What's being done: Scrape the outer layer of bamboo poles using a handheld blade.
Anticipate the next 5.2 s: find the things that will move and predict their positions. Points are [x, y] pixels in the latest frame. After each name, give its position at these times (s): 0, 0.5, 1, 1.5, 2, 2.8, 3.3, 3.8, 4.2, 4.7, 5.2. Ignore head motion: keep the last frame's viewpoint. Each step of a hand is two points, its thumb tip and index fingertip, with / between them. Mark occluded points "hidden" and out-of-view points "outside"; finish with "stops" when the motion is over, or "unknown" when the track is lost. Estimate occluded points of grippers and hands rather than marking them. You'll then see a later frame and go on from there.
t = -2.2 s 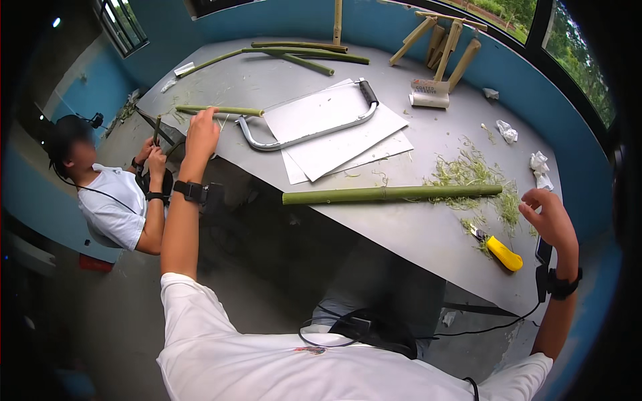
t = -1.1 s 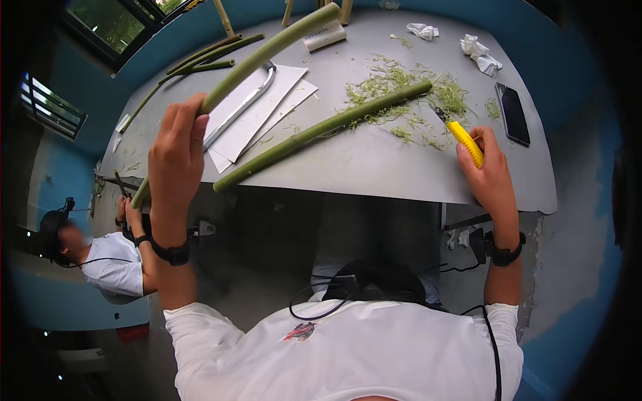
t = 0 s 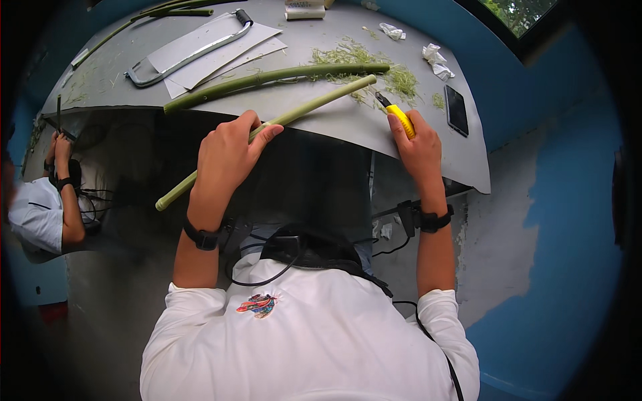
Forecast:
yellow utility knife: [397, 114] [378, 108] [384, 104] [366, 106] [366, 108] [392, 96] [365, 104] [365, 102] [373, 105] [364, 103] [388, 94]
right hand: [390, 117]/[404, 126] [369, 110]/[381, 114] [372, 102]/[392, 113] [358, 104]/[381, 116] [352, 105]/[376, 119] [373, 91]/[397, 114] [349, 95]/[378, 120] [349, 95]/[376, 118] [358, 103]/[381, 122] [348, 102]/[374, 118] [366, 94]/[390, 112]

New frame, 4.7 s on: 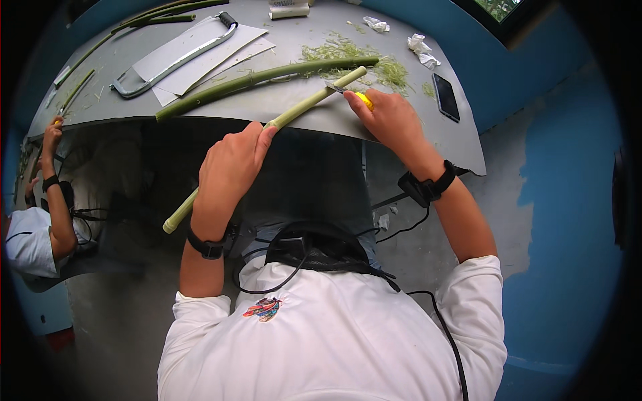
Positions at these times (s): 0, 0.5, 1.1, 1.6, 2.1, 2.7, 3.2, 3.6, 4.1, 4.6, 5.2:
yellow utility knife: [361, 98] [384, 88] [370, 92] [374, 96] [367, 95] [341, 104] [344, 99] [362, 88] [349, 106] [386, 81] [342, 108]
right hand: [347, 98]/[372, 112] [363, 89]/[386, 105] [356, 93]/[380, 109] [356, 93]/[379, 111] [353, 94]/[377, 111] [332, 103]/[359, 118] [332, 95]/[358, 111] [346, 89]/[373, 104] [332, 106]/[362, 120] [372, 83]/[396, 99] [323, 111]/[354, 122]

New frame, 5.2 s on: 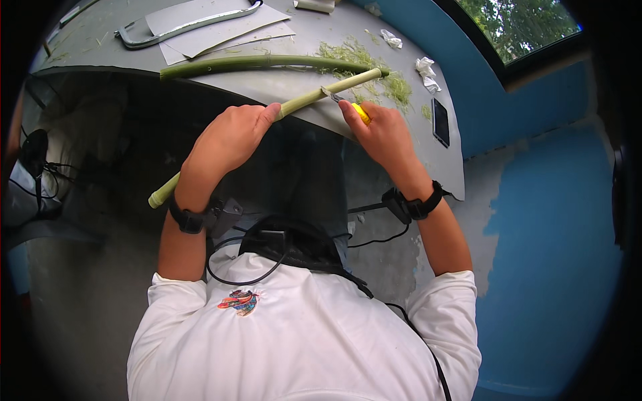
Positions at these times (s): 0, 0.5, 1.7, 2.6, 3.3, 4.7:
yellow utility knife: [357, 110] [411, 93] [424, 101] [350, 117] [387, 107] [374, 110]
left hand: [280, 106]/[257, 127] [278, 105]/[257, 128] [273, 106]/[245, 140] [272, 105]/[248, 142] [277, 106]/[249, 141] [281, 124]/[252, 130]
right hand: [339, 109]/[363, 126] [398, 88]/[414, 110] [411, 94]/[424, 120] [333, 116]/[361, 131] [375, 101]/[392, 126] [363, 107]/[379, 126]

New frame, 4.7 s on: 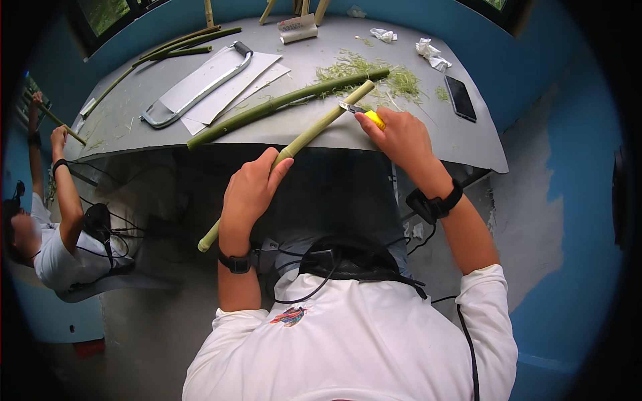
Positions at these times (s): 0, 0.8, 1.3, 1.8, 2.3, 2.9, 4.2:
pale green scraped bamboo pole: [284, 155] [289, 153] [290, 151] [287, 150] [251, 173] [288, 148] [235, 184]
yellow utility knife: [372, 118] [362, 127] [357, 123] [365, 112] [367, 108] [361, 118] [366, 111]
left hand: [290, 161]/[271, 172] [288, 157]/[271, 175] [288, 154]/[272, 175] [283, 156]/[266, 177] [248, 178]/[238, 201] [282, 153]/[269, 176] [231, 187]/[223, 215]
right hand: [360, 120]/[384, 131] [348, 128]/[377, 135] [342, 127]/[371, 132] [350, 113]/[376, 124] [357, 106]/[379, 120] [348, 119]/[374, 128] [352, 108]/[377, 121]

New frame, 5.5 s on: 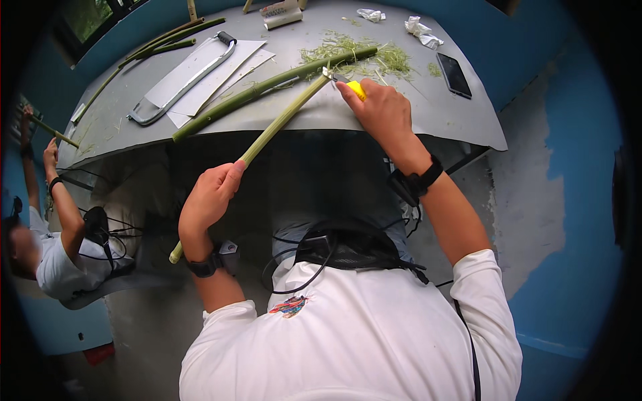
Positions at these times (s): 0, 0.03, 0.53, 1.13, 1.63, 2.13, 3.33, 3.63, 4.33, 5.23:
pale green scraped bamboo pole: [247, 159] [242, 164] [239, 157] [243, 164] [265, 156] [269, 156] [267, 138] [270, 137] [261, 149] [271, 134]
yellow utility knife: [354, 88] [358, 85] [354, 91] [359, 85] [358, 85] [362, 79] [366, 85] [358, 81] [340, 92] [336, 95]
left hand: [236, 166]/[228, 193] [231, 171]/[224, 197] [234, 162]/[225, 189] [241, 172]/[235, 191] [258, 164]/[257, 178] [261, 160]/[262, 182] [274, 139]/[258, 167] [266, 139]/[257, 169] [253, 148]/[246, 177] [261, 134]/[255, 164]
right hand: [339, 88]/[366, 101] [340, 88]/[367, 101] [339, 90]/[367, 102] [344, 86]/[370, 97] [345, 87]/[371, 98] [353, 82]/[373, 92] [345, 89]/[375, 99] [340, 84]/[371, 98] [321, 92]/[353, 102] [317, 99]/[351, 107]

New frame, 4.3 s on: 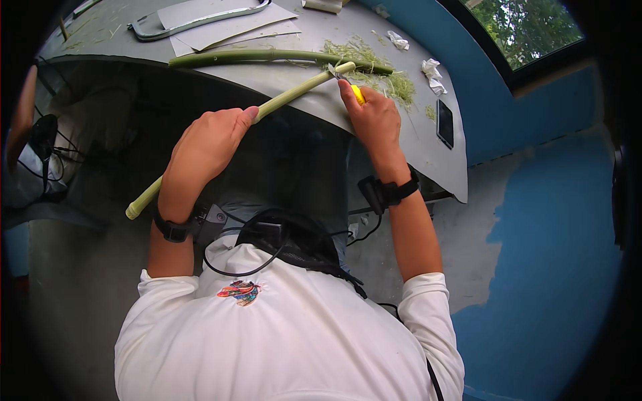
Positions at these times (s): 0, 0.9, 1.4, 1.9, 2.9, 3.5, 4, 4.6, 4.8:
pale green scraped bamboo pole: [260, 112] [276, 102] [264, 110] [236, 124] [274, 108] [224, 135] [249, 111] [279, 100] [266, 108]
yellow utility knife: [355, 93] [353, 94] [354, 92] [358, 91] [357, 92] [363, 89] [380, 87] [358, 92] [357, 91]
left hand: [255, 107]/[230, 135] [269, 97]/[244, 125] [259, 102]/[234, 136] [230, 115]/[208, 153] [272, 96]/[251, 132] [214, 126]/[198, 166] [246, 114]/[224, 131] [277, 102]/[251, 119] [265, 108]/[240, 127]
right hand: [341, 85]/[360, 107] [336, 90]/[359, 111] [338, 88]/[358, 109] [345, 83]/[363, 108] [344, 86]/[362, 107] [350, 81]/[366, 105] [371, 77]/[376, 101] [342, 86]/[362, 107] [343, 84]/[362, 107]

